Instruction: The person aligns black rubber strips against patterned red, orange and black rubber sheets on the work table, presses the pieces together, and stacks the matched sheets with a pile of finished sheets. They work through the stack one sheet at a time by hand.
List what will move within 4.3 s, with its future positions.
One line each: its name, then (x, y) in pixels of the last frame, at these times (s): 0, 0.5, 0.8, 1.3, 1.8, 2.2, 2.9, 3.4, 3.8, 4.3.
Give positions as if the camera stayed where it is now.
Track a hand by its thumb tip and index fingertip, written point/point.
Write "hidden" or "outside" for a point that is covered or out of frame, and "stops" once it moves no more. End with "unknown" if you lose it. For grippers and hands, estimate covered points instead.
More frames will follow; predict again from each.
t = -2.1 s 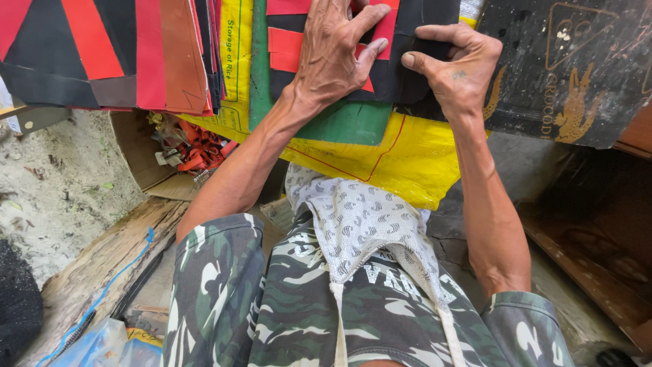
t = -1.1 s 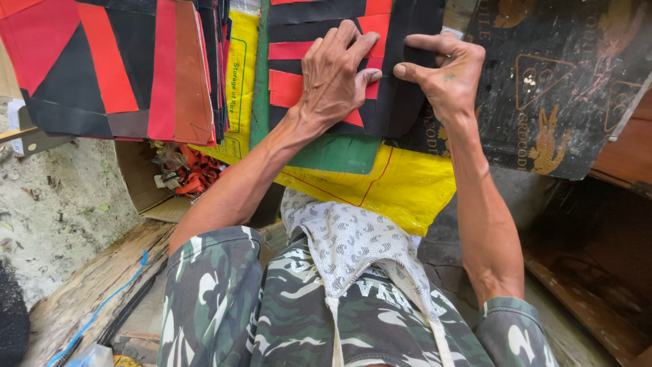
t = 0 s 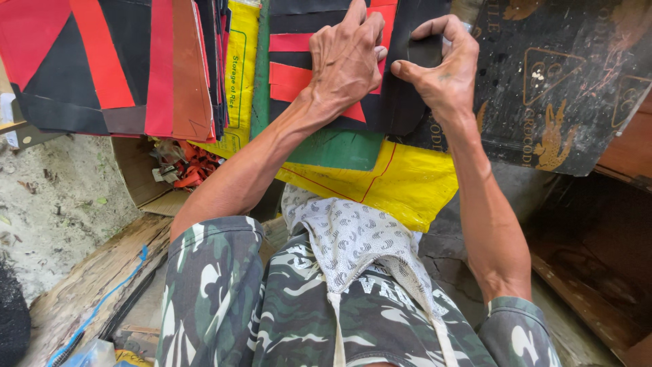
red and black patterned rubber sheet: (332, 56) (329, 45) (326, 43) (328, 53) (322, 56) (324, 60) (329, 66) stops
black rubber strip: (418, 59) (416, 52) (417, 52) (413, 65) (409, 67) (410, 69) (414, 74) stops
left hand: (381, 52)/(369, 42) (378, 29)/outside (379, 33)/outside (380, 48)/(410, 2) (380, 42)/outside (380, 45)/(392, 12) (384, 39)/outside (387, 39)/(402, 5) (391, 30)/outside (390, 31)/outside
right hand: (391, 65)/(418, 36) (387, 63)/(416, 37) (392, 66)/(420, 39) (404, 50)/(419, 22) (399, 51)/(412, 19) (401, 51)/(415, 22) (403, 46)/(417, 19) (400, 48)/(417, 19) (408, 34)/(421, 9) (408, 35)/(423, 11)

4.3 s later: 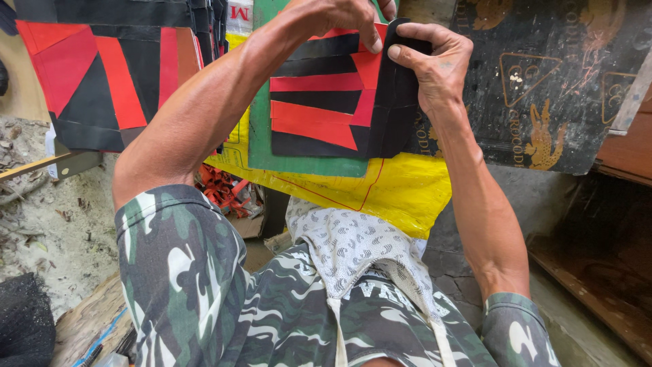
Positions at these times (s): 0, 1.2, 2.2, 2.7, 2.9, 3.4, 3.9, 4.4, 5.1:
red and black patterned rubber sheet: (324, 87) (325, 89) (324, 92) (324, 93) (321, 93) (297, 69) (304, 69) (304, 70) (301, 74)
black rubber strip: (398, 88) (400, 92) (399, 94) (398, 94) (395, 88) (375, 65) (385, 64) (378, 68) (375, 73)
left hand: (375, 50)/(386, 16) (378, 35)/(388, 11) (371, 58)/(382, 16) (373, 62)/(385, 16) (369, 51)/(369, 21) (340, 79)/(340, 47) (348, 81)/(350, 49) (352, 82)/(351, 45) (351, 131)/(348, 65)
right hand: (391, 52)/(402, 30) (392, 41)/(404, 22) (382, 59)/(405, 21) (382, 68)/(404, 24) (380, 56)/(401, 25) (367, 56)/(390, 3) (368, 80)/(403, 14) (356, 97)/(398, 32) (360, 130)/(409, 60)

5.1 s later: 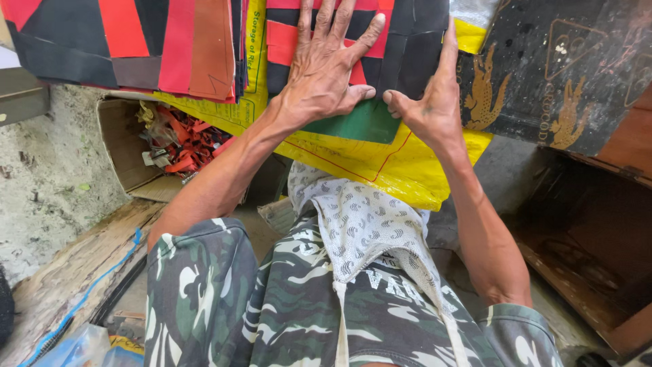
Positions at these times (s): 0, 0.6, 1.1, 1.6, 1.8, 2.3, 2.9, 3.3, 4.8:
red and black patterned rubber sheet: (328, 18) (327, 15) (330, 4) outside outside outside outside (117, 2) (117, 2)
black rubber strip: (418, 25) (418, 20) (415, 10) (410, 8) (410, 7) outside outside outside outside
left hand: (372, 93)/(381, 14) (371, 100)/(386, 13) (370, 99)/(385, 13) (334, 40)/outside (323, 25)/outside outside (166, 51)/(121, 34) (264, 29)/outside outside
right hand: (386, 92)/(454, 16) (383, 90)/(446, 15) (403, 69)/(426, 21) (395, 64)/(393, 33) (394, 65)/(390, 37) (419, 52)/(438, 22) (416, 54)/(425, 28) (463, 25)/outside outside

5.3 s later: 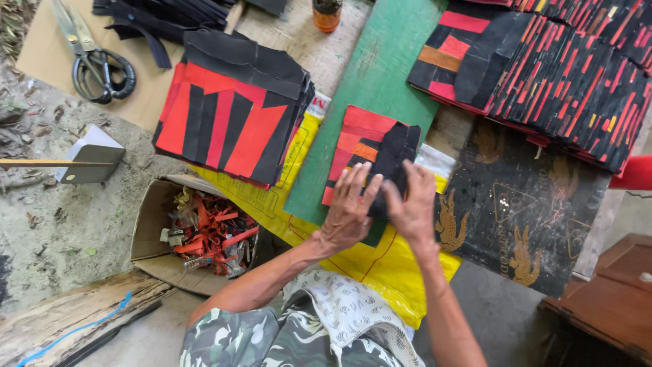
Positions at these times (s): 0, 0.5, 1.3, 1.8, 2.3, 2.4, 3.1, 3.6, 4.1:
red, orange and black patterned rubber sheet: (365, 158) (371, 155) (375, 158) (353, 161) (346, 158) stops
black rubber strip: (395, 165) (386, 169) (429, 157) (420, 195) (410, 189) (407, 190) (400, 207) (397, 192) (399, 189)
left hand: (368, 212)/(378, 176) (362, 204)/(371, 177) (354, 192)/(367, 176) (351, 122)/(367, 105) (327, 209)/(300, 172) (328, 208)/(300, 169) (401, 181)/(400, 165) (342, 185)/(326, 151) (324, 199)/(297, 174)
right hand: (391, 186)/(413, 160) (385, 204)/(401, 173) (427, 189)/(432, 173) (401, 222)/(413, 204) (403, 216)/(408, 202) (407, 208)/(407, 200) (402, 216)/(406, 210) (386, 229)/(393, 214) (390, 228)/(398, 211)

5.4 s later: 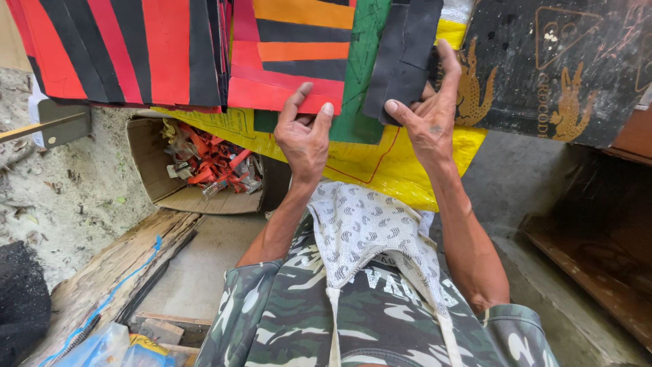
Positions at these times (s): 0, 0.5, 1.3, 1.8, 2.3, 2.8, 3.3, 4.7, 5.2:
red, orange and black patterned rubber sheet: (292, 36) (307, 41) (317, 40) stops
left hand: (328, 103)/(309, 81) (338, 111)/(332, 88) (344, 109)/(338, 87) (342, 110)/(339, 90) (343, 111)/(338, 90) stops
right hand: (389, 104)/(430, 51) (406, 91)/(406, 61) (400, 97)/(402, 65) stops

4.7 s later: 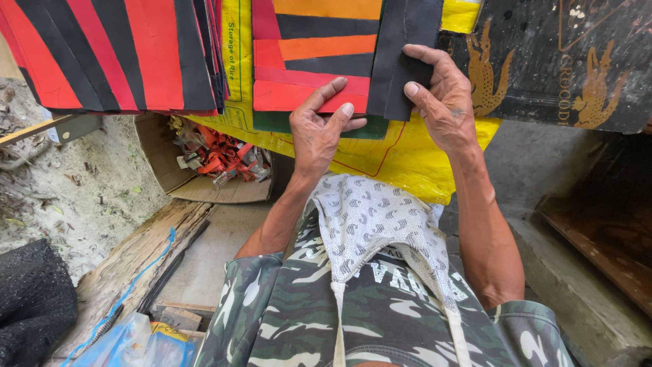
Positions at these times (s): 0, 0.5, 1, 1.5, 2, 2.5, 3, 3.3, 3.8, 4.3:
left hand: (349, 104)/(342, 79) (352, 104)/(344, 79) (360, 105)/(347, 79) (365, 103)/(342, 72) (356, 94)/(338, 73) (355, 96)/(338, 74) (352, 96)/(335, 73) (352, 96)/(335, 73) (355, 98)/(341, 75) (360, 96)/(342, 79)
right hand: (405, 86)/(409, 50) (406, 86)/(409, 50) (381, 104)/(394, 74) (373, 107)/(389, 76) (379, 94)/(394, 70) (378, 95)/(394, 71) (373, 96)/(390, 72) stops

